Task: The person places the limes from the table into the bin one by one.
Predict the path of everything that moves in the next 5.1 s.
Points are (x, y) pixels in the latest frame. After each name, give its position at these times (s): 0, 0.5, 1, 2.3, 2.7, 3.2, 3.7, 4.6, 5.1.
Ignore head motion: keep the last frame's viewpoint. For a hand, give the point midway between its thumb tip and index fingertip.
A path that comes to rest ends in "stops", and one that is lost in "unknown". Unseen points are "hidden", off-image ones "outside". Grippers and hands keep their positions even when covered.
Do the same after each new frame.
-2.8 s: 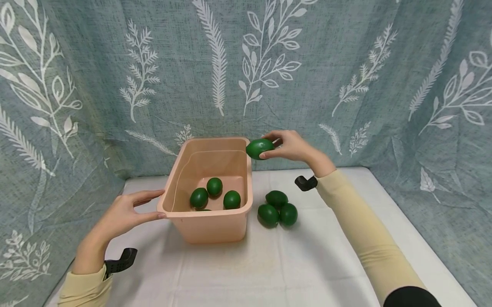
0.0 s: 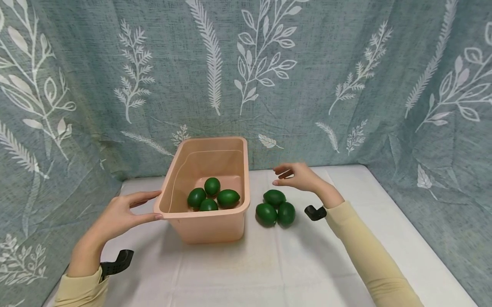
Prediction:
green lime: (286, 213) (286, 213) (286, 213) (290, 212) (295, 207) (294, 194) (283, 180) (253, 162) (234, 162)
right hand: (262, 176) (273, 191) (280, 204) (280, 209) (284, 204) (283, 192) (273, 178) (244, 161) (224, 160)

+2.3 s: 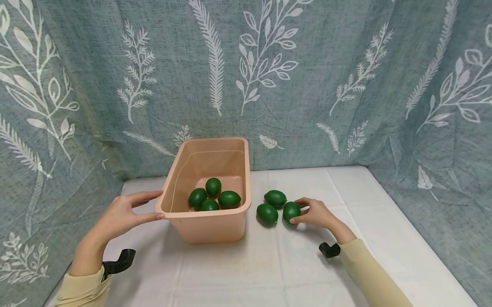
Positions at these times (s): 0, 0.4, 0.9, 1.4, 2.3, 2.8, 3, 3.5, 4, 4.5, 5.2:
green lime: (291, 212) (296, 207) (295, 194) (284, 180) (255, 162) (235, 161) (228, 159) (216, 192) stops
right hand: (281, 209) (285, 204) (284, 192) (274, 178) (245, 161) (226, 160) (218, 159) (210, 149) (229, 151) (256, 163) (268, 184)

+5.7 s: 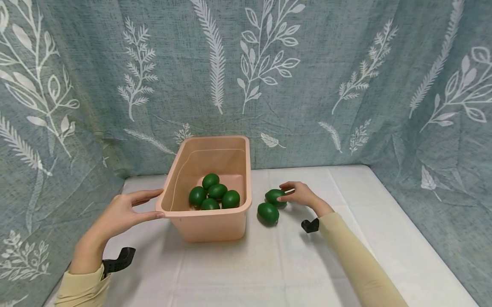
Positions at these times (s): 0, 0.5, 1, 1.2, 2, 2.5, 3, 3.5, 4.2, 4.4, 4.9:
green lime: (276, 198) (276, 198) (279, 196) (281, 194) (283, 174) (261, 142) (221, 179) stops
right hand: (268, 191) (267, 194) (270, 193) (272, 191) (274, 171) (253, 140) (223, 140) (242, 152) (256, 182) (259, 189) (260, 202)

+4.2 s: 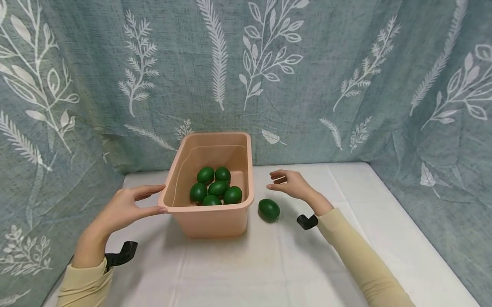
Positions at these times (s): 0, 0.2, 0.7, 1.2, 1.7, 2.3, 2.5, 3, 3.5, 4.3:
green lime: (268, 210) (268, 210) (268, 210) (268, 209) (270, 208) (277, 199) (278, 194) (279, 176) (274, 157) (245, 147)
right hand: (257, 179) (260, 186) (261, 199) (258, 205) (259, 204) (266, 196) (267, 192) (267, 174) (262, 156) (234, 145)

